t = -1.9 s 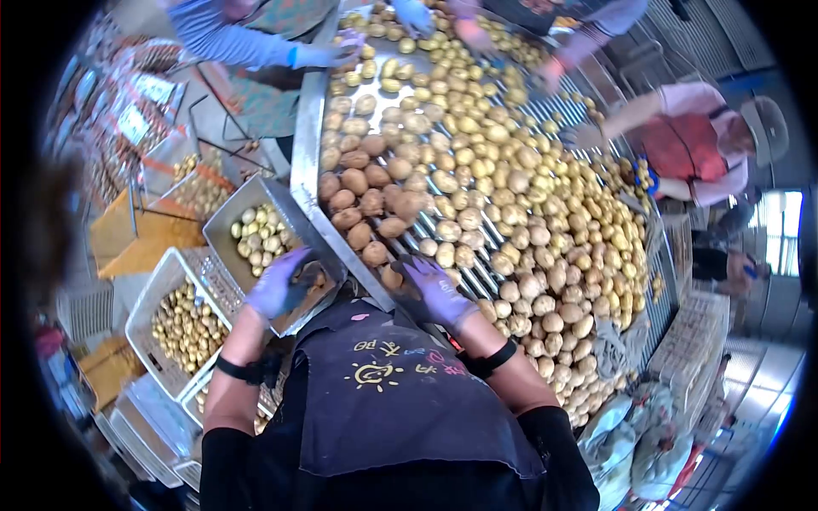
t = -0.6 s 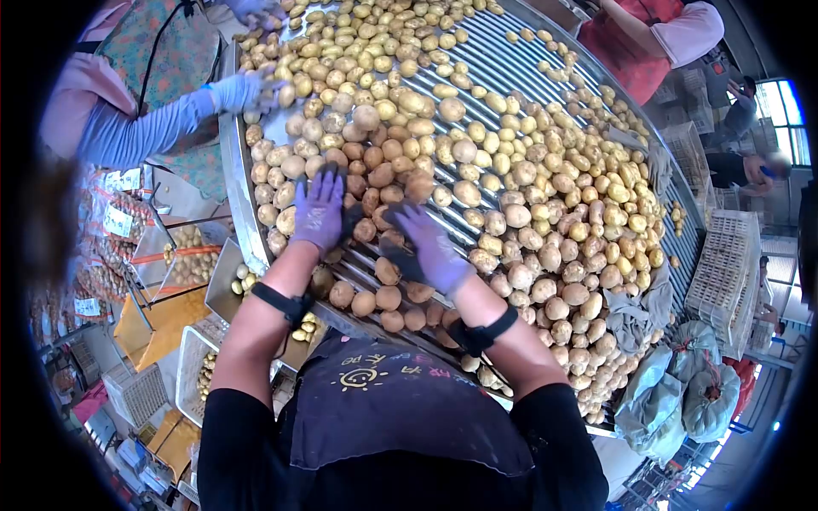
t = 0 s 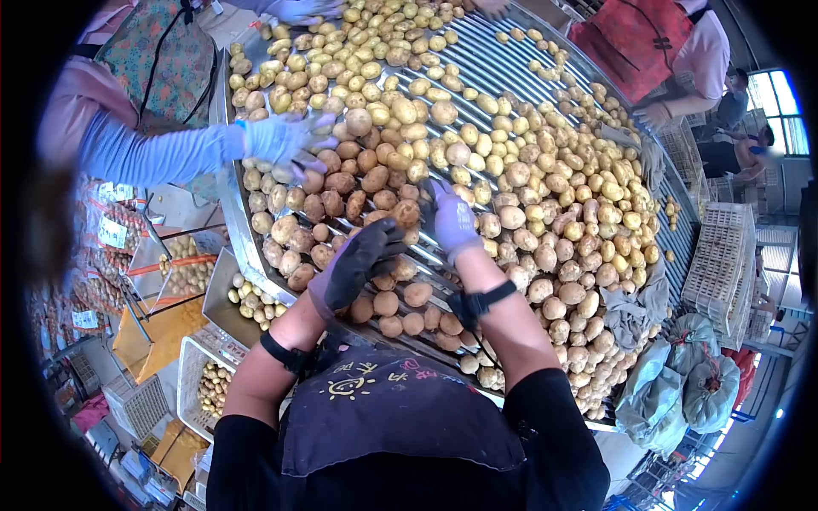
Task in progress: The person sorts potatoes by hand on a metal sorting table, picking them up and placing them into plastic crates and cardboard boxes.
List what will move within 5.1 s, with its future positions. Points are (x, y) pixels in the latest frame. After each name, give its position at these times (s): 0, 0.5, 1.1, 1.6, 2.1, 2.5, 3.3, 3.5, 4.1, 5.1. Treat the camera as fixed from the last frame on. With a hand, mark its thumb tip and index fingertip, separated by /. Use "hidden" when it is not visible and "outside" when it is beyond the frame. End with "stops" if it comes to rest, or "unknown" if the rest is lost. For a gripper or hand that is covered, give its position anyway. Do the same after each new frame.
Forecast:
handful of small brown potatoes: hidden (367, 260) (356, 286) (355, 321) (317, 325) (277, 317) hidden hidden hidden hidden
left hand: (378, 238)/(395, 221) (362, 245)/(377, 227) (351, 271)/(370, 254) (354, 293)/(379, 292) (308, 317)/(333, 288) (247, 290)/(274, 274) (291, 288)/(271, 265) (365, 273)/(361, 237) (308, 183)/(301, 154) (365, 268)/(365, 236)
right hand: (427, 205)/(425, 180) (399, 250)/(382, 232) (463, 220)/(457, 204) (332, 237)/(318, 225) (331, 262)/(323, 232) (332, 271)/(325, 240) (432, 305)/(442, 267) (436, 236)/(450, 205) (365, 194)/(368, 160) (410, 153)/(411, 132)

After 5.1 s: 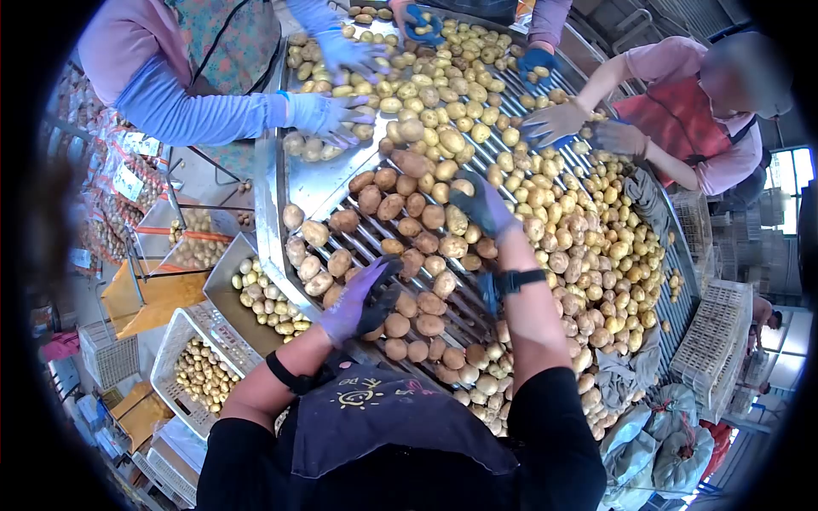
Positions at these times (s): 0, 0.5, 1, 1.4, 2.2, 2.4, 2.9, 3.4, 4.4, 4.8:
large brown potato: (461, 189) (390, 279) hidden hidden hidden hidden hidden hidden hidden hidden
left hand: (392, 291)/(399, 262) (346, 273)/(383, 267) (247, 300)/(243, 284) (389, 297)/(379, 249) (341, 278)/(352, 247) (330, 255)/(332, 217) (333, 296)/(355, 276) (256, 378)/(256, 378) (421, 313)/(443, 297) (388, 249)/(410, 236)
right hand: (453, 191)/(456, 170) (417, 271)/(396, 246) (419, 321)/(441, 292) (514, 278)/(526, 267) (438, 244)/(443, 227) (440, 213)/(445, 195) (436, 280)/(445, 251) (387, 304)/(387, 277) (565, 376)/(591, 378) (495, 326)/(531, 316)

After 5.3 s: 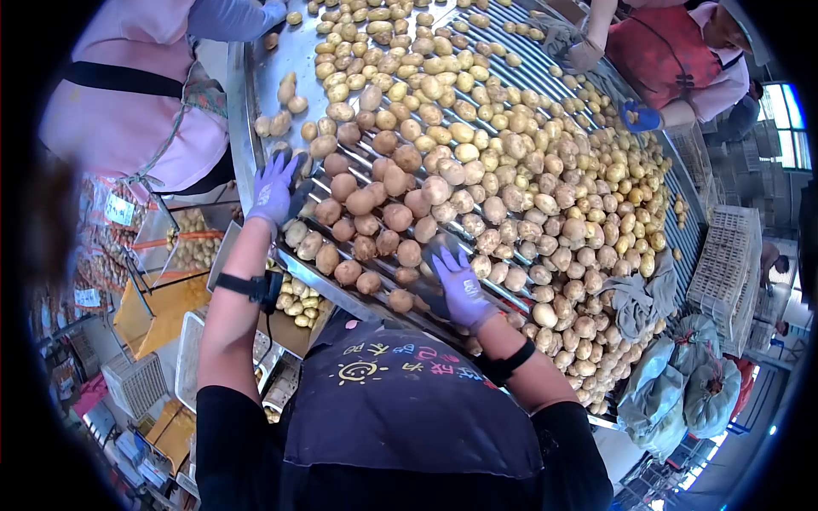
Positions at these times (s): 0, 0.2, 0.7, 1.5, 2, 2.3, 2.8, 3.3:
handful of round brown potatoes: hidden (302, 218) (344, 261) (363, 263) (315, 252) (299, 269) (272, 378) hidden
left hand: (301, 185)/(300, 153) (318, 217)/(312, 189) (345, 263)/(359, 234) (354, 228)/(389, 230) (283, 223)/(328, 218) (263, 244)/(305, 229) (254, 360)/(273, 357) (287, 337)/(288, 325)
right hand: (430, 273)/(433, 247) (429, 201)/(444, 173) (422, 176)/(431, 151) (470, 198)/(485, 179) (421, 222)/(417, 195) (368, 230)/(369, 200) (349, 288)/(336, 259) (446, 274)/(455, 246)

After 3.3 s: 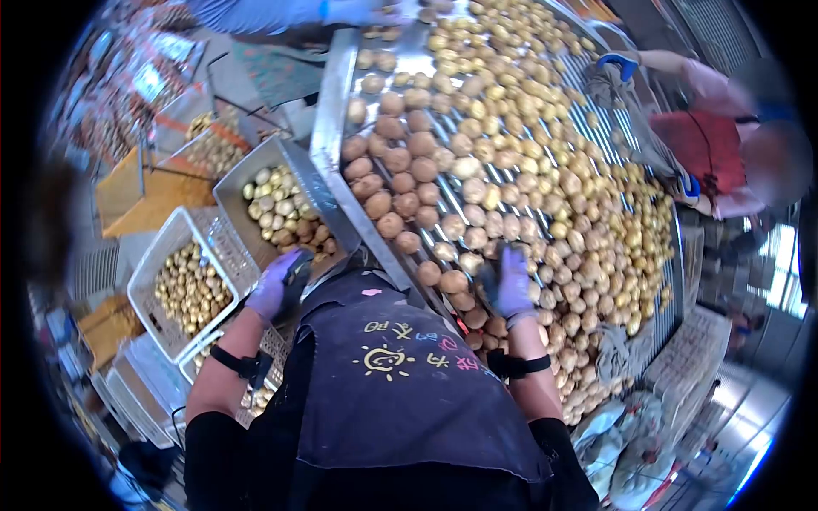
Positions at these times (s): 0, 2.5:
left hand: (299, 269)/(304, 256) (261, 308)/(269, 301)
right hand: (487, 263)/(501, 243) (434, 271)/(433, 240)

